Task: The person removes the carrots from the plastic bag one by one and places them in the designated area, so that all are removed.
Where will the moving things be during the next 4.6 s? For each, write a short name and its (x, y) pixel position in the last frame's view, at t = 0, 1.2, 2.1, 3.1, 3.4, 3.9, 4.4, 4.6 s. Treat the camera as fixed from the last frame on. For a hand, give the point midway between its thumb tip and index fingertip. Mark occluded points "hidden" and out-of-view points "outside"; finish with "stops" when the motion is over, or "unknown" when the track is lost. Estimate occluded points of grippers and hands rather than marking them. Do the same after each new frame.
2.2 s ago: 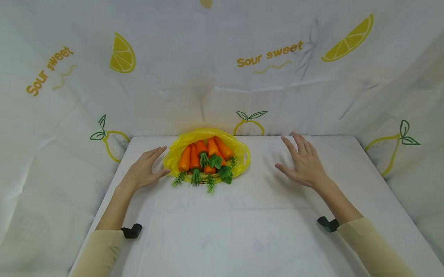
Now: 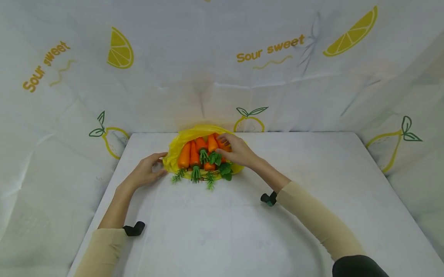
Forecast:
orange carrot with broad leaves: (213, 146) (213, 146) (213, 147) (225, 147) (235, 143) (251, 140) (262, 141) (265, 140)
right hand: (221, 146) (213, 148) (215, 151) (231, 153) (242, 149) (258, 145) (268, 145) (271, 144)

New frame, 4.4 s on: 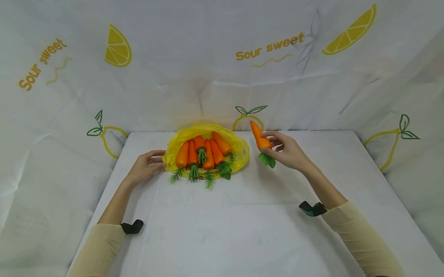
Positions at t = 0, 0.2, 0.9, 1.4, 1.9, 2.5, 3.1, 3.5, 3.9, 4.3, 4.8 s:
right hand: (268, 144) (270, 143) (270, 145) (268, 146) (268, 147) (271, 143) (261, 140) (251, 139) (240, 141) (231, 145) (230, 146)

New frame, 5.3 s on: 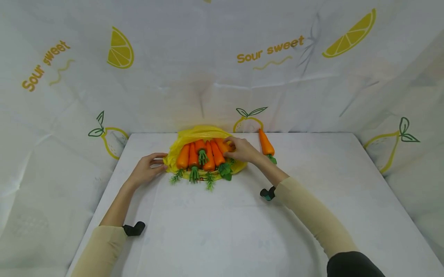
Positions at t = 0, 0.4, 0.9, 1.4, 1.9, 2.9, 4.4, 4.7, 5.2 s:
orange carrot with feathery sprig: (224, 148) (224, 149) (225, 148) (226, 147) (229, 147) (258, 141) (282, 144) stops
right hand: (228, 149) (228, 149) (231, 149) (235, 148) (239, 150) (269, 144) (292, 144) (291, 145) (291, 148)

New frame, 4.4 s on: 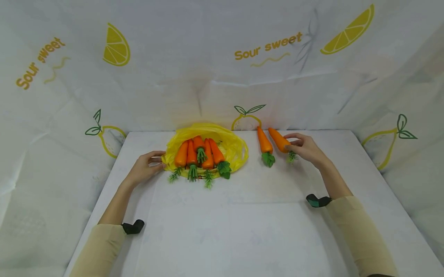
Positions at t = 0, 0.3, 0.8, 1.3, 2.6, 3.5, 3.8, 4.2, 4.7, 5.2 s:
right hand: (290, 142) (290, 143) (289, 146) (289, 147) (289, 140) (271, 138) (259, 138) (243, 147) (231, 153) (225, 154)

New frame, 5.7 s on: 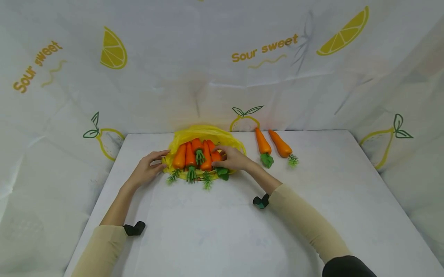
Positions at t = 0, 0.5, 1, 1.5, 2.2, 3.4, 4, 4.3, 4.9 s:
orange carrot with broad leaves: (216, 155) (216, 156) (218, 156) (228, 154) (250, 139) (255, 141) (253, 141) stops
right hand: (217, 159) (218, 160) (220, 161) (232, 158) (255, 143) stops

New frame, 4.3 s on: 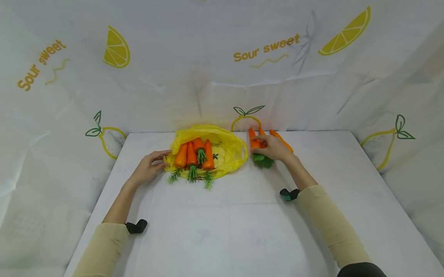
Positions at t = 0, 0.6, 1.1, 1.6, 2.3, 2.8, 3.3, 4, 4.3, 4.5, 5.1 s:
right hand: (257, 145) (258, 145) (252, 141) (239, 143) (214, 146) (205, 146) (202, 147) stops

